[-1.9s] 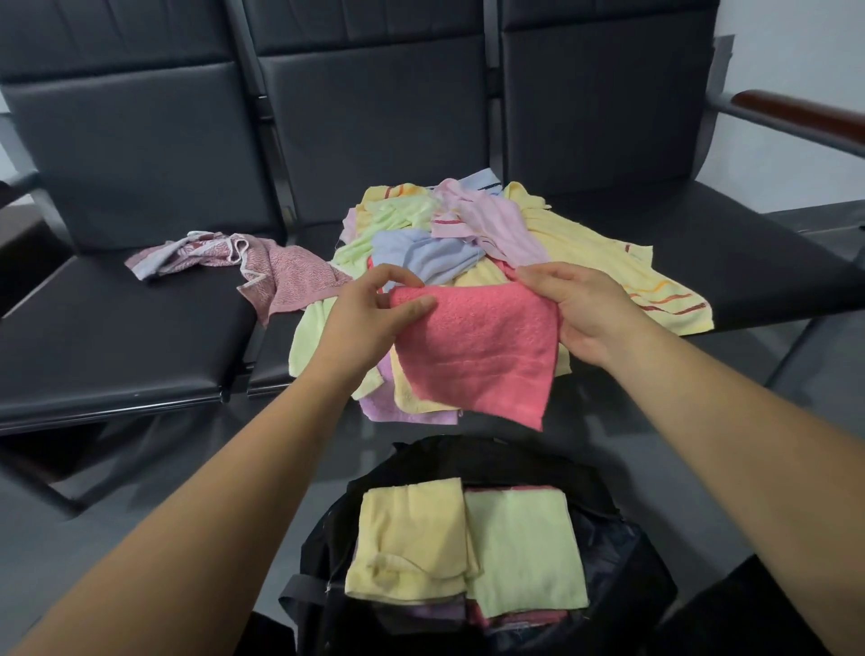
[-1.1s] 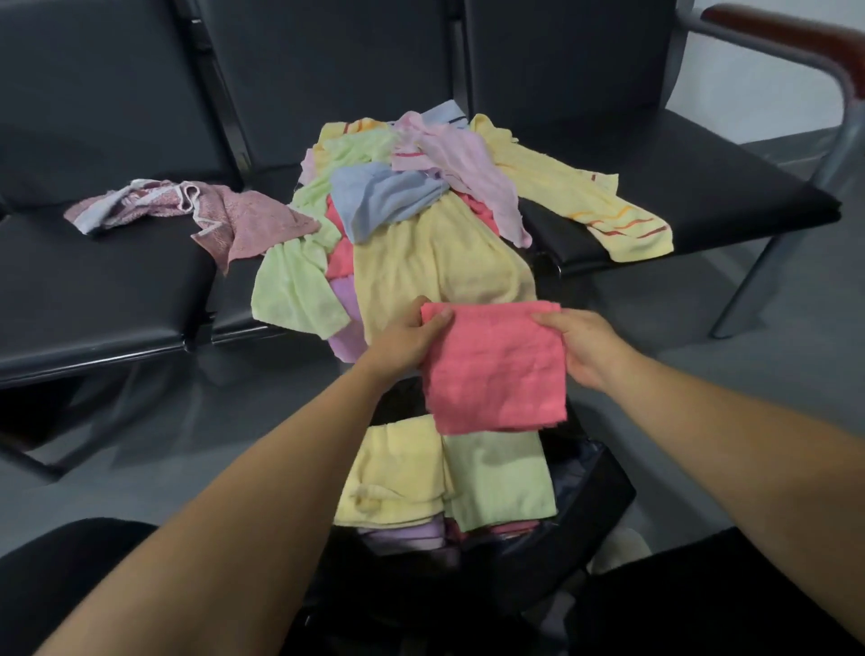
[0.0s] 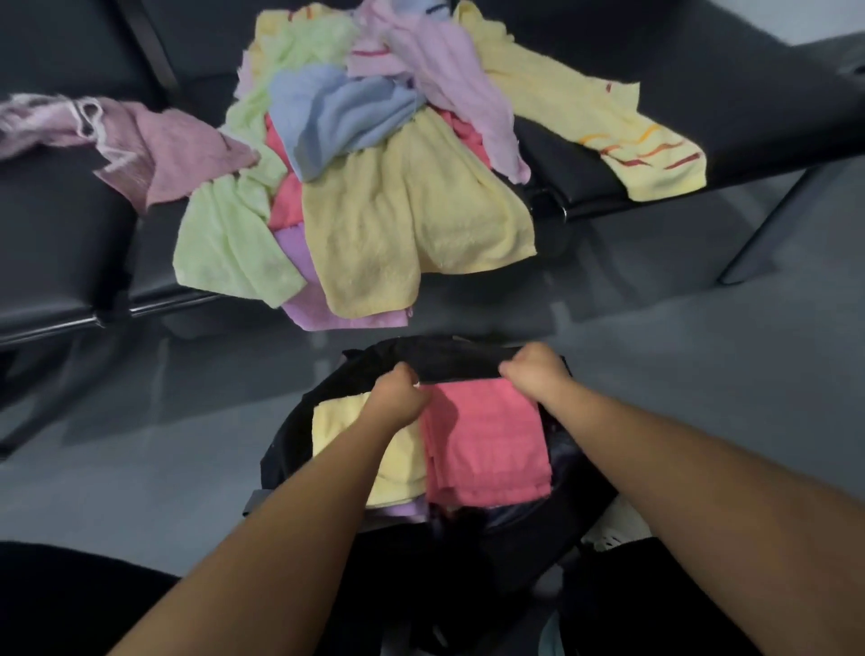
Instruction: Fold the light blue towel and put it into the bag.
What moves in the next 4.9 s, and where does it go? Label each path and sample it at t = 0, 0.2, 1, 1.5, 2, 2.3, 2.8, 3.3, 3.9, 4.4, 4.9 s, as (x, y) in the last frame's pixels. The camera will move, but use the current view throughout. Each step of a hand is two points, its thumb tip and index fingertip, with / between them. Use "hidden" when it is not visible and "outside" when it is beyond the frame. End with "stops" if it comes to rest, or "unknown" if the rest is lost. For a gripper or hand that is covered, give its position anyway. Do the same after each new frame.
bright pink towel: (487, 441) (476, 464) stops
light blue striped towel: (338, 114) (338, 114) (321, 108) (263, 3) outside hidden hidden outside outside outside outside
left hand: (428, 387)/(418, 388) (408, 311)/(405, 318) (303, 133)/(293, 163) (193, 13)/(201, 39) unknown
right hand: (503, 374)/(510, 381) (452, 289)/(456, 292) (367, 131)/(359, 119) outside outside unknown

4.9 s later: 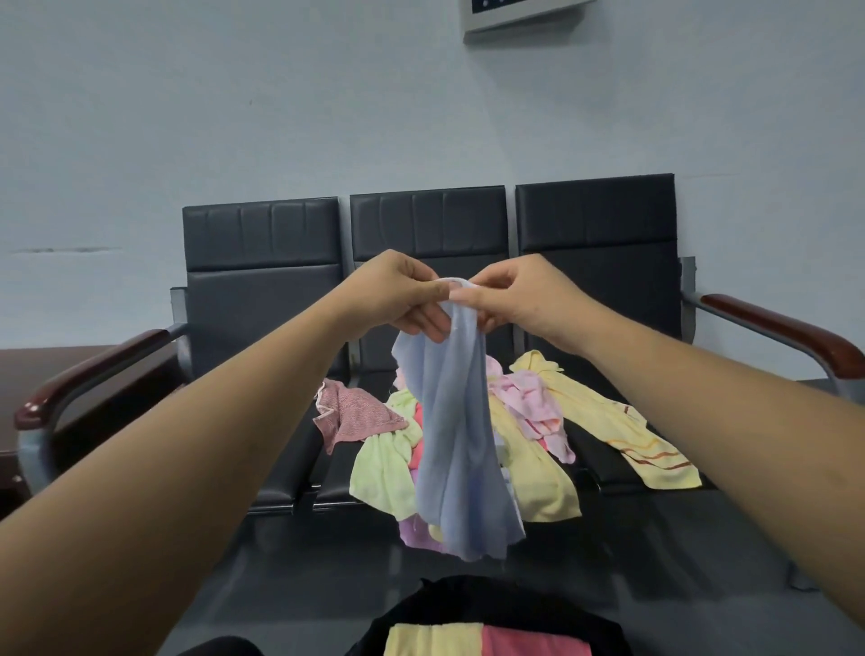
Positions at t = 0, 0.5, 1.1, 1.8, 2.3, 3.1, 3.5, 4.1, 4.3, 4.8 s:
light blue striped towel: (456, 419) (495, 396) (505, 398) (485, 452) (476, 449) (474, 497) (486, 486) (476, 487) (492, 474) (485, 463)
left hand: (460, 284)/(448, 307) (439, 306)/(439, 321) (436, 236)/(430, 239) (454, 262)/(462, 271) (476, 425)/(479, 409) (449, 405)/(460, 408) (468, 451)/(475, 452) (449, 417)/(456, 411) (438, 410)/(443, 415) (435, 400)/(442, 398)
right hand: (453, 293)/(459, 306) (540, 275)/(534, 285) (546, 228)/(552, 219) (496, 280)/(496, 275) (489, 293)/(489, 289) (476, 457)/(464, 460) (488, 405)/(484, 404) (507, 403)/(503, 396) (514, 401)/(515, 397) (526, 395)/(521, 390)

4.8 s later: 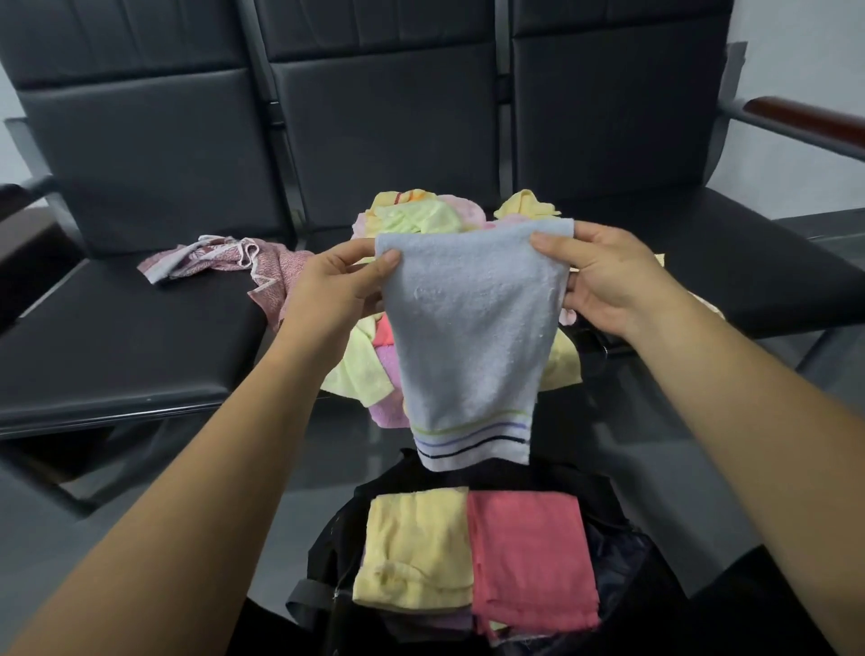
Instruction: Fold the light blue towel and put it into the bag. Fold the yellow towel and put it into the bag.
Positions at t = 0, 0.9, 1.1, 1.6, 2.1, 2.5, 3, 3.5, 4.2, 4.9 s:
light blue striped towel: (473, 341) (474, 318) (464, 356) (466, 326) (476, 344) (472, 345) (480, 325) (492, 318) (521, 484) (534, 559)
left hand: (395, 255)/(406, 252) (416, 242)/(426, 232) (430, 250)/(421, 233) (419, 253)/(437, 263) (409, 290)/(410, 296) (415, 301)/(415, 297) (414, 270)/(420, 260) (427, 265)/(440, 246) (475, 439)/(469, 414) (467, 362)/(470, 370)
right hand: (535, 240)/(525, 233) (468, 278)/(479, 208) (448, 285)/(468, 221) (500, 243)/(479, 255) (500, 272)/(504, 246) (523, 290)/(509, 255) (536, 254)/(527, 239) (555, 258)/(547, 250) (564, 468)/(563, 465) (545, 351)/(544, 353)

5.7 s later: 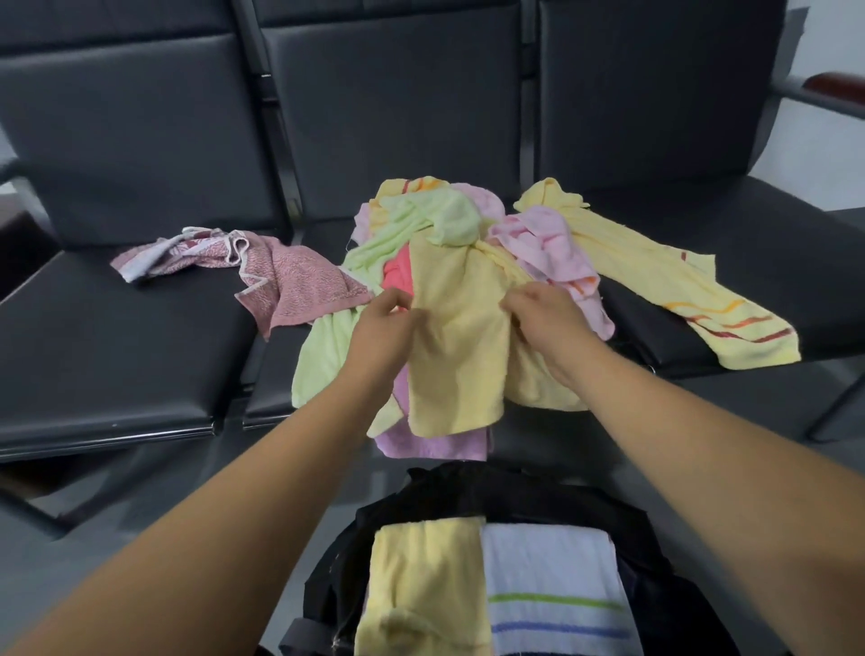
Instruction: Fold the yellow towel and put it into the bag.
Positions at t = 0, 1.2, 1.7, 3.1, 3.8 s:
yellow towel with red and orange stripes: (466, 331) (503, 394) (543, 478) (518, 457) (555, 495)
left hand: (426, 317)/(417, 319) (483, 333)/(497, 331) (480, 308)/(496, 323) (406, 294)/(420, 295) (324, 244)/(346, 239)
right hand: (499, 301)/(505, 318) (507, 319)/(488, 334) (520, 365)/(497, 346) (577, 376)/(597, 374) (659, 230)/(685, 259)

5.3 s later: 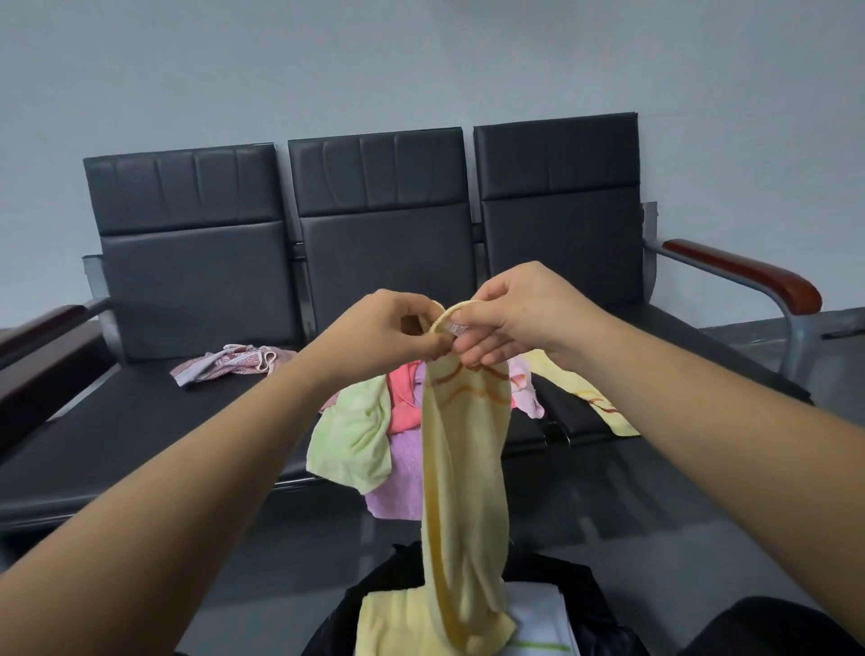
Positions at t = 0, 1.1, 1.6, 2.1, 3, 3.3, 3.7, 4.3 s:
yellow towel with red and orange stripes: (466, 473) (451, 376) (456, 435) (472, 412) (452, 441) (466, 439) (444, 456) (447, 446)
left hand: (453, 339)/(453, 340) (378, 225)/(377, 213) (425, 274)/(436, 285) (456, 398)/(461, 396) (432, 392)/(440, 380) (454, 420)/(465, 419) (432, 387)/(440, 384) (407, 376)/(422, 378)
right hand: (453, 318)/(459, 329) (499, 225)/(512, 214) (445, 312)/(451, 303) (472, 266)/(471, 262) (458, 356)/(449, 349) (469, 339)/(462, 338) (463, 372)/(456, 359) (473, 376)/(464, 369)

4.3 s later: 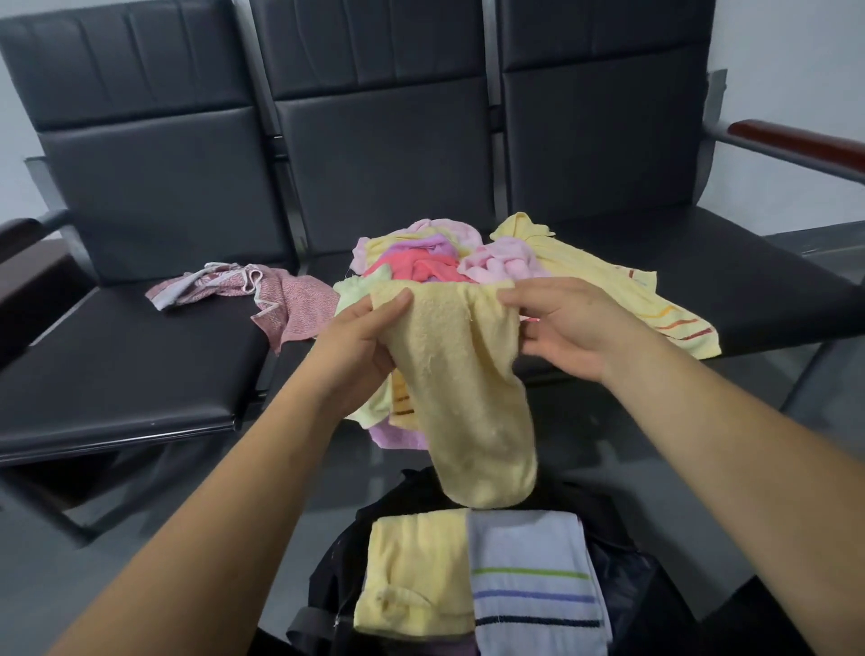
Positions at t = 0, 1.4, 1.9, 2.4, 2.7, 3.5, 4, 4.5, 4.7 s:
yellow towel with red and orange stripes: (462, 383) (459, 368) (468, 376) (480, 376) (445, 361) (491, 367) (475, 338) (471, 381) (448, 437)
left hand: (409, 297)/(429, 299) (392, 272)/(389, 293) (433, 291)/(444, 280) (458, 339)/(469, 325) (420, 285)/(417, 282) (418, 322)/(426, 318) (410, 294)/(407, 303) (367, 304)/(377, 308) (383, 384)/(380, 389)
right hand: (496, 294)/(484, 286) (534, 249)/(531, 251) (446, 349)/(453, 254) (514, 257)/(514, 247) (488, 317)/(480, 282) (520, 269)/(519, 273) (517, 289)/(527, 272) (492, 290)/(475, 306) (473, 409)/(468, 410)

